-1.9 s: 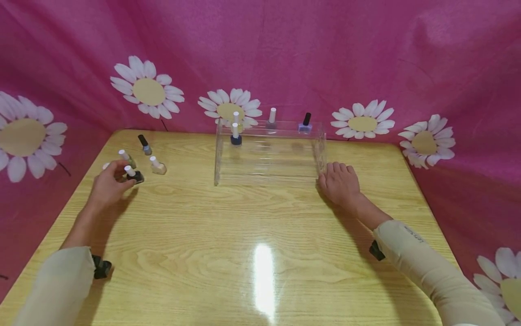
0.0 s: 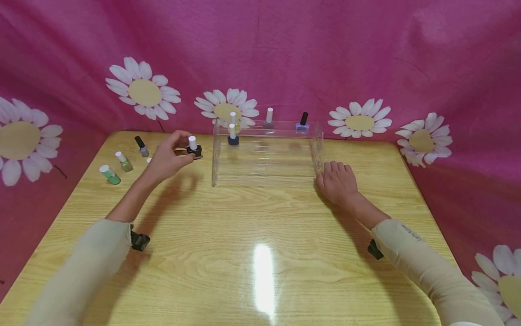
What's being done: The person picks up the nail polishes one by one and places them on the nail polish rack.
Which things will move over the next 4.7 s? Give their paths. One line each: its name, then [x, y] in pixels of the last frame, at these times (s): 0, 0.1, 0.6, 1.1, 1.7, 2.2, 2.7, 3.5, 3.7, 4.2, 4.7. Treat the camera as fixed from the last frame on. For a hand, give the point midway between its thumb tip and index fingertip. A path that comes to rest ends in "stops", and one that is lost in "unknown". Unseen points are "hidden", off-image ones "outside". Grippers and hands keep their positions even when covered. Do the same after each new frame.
black nail polish with white cap: [194, 148] [207, 145] [247, 143] [265, 135] [267, 138] stops
left hand: [200, 148] [213, 146] [251, 143] [267, 136] [270, 139] [270, 139] [259, 139] [175, 155] [150, 160] [117, 162] [119, 166]

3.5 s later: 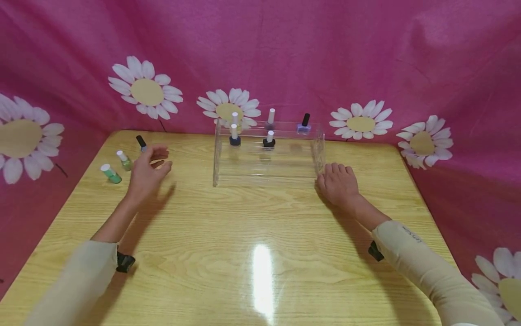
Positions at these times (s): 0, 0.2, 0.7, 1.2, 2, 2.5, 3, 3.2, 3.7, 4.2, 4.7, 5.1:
mint green nail polish with white cap: [112, 174] [112, 174] [112, 174] [111, 171] [117, 164] [149, 149] [180, 138] [197, 135] [244, 131] [288, 134] [302, 133] [305, 134]
left hand: [177, 155] [152, 159] [118, 161] [120, 165] [126, 159] [159, 149] [190, 140] [206, 136] [251, 133] [293, 137] [306, 135] [310, 135]

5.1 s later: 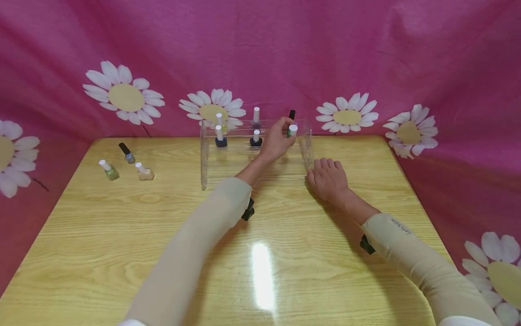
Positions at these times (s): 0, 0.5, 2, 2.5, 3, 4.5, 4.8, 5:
beige nail polish with white cap: [144, 172] [144, 172] [144, 172] [144, 172] [144, 172] [176, 157] [194, 152] [208, 150]
left hand: [296, 132] [295, 136] [197, 144] [146, 157] [147, 163] [184, 155] [202, 152] [215, 151]

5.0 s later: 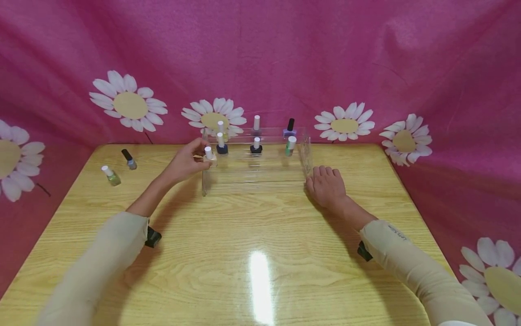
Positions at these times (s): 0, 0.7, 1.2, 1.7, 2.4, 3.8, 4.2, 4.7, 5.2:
beige nail polish with white cap: [209, 156] [222, 161] stops
olive green nail polish with white cap: [112, 176] [112, 176] [112, 176] [112, 176] [112, 176] [123, 167] [157, 156] [206, 150] [244, 154]
left hand: [216, 157] [228, 161] [229, 164] [216, 159] [121, 160] [135, 166] [166, 154] [213, 149] [249, 155]

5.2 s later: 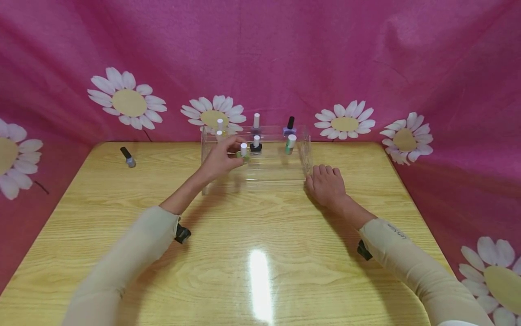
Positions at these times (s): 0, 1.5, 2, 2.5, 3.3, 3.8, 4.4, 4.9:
olive green nail polish with white cap: [243, 152] [257, 162] stops
light blue nail polish with black cap: [128, 158] [128, 158] [128, 158] [128, 158] [128, 154] [132, 157] [156, 147] [200, 133]
left hand: [249, 153] [257, 158] [198, 150] [139, 152] [139, 153] [143, 156] [165, 148] [208, 136]

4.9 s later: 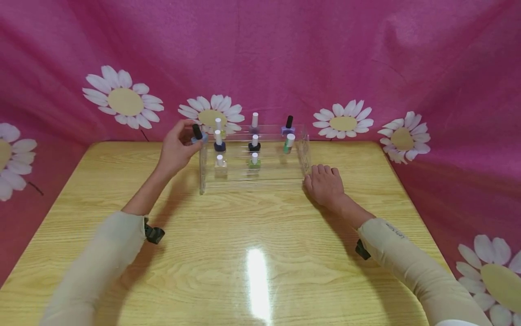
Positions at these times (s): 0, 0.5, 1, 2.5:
light blue nail polish with black cap: [199, 135] [260, 149] [285, 153] [289, 161]
left hand: [206, 136] [266, 148] [289, 153] [293, 160]

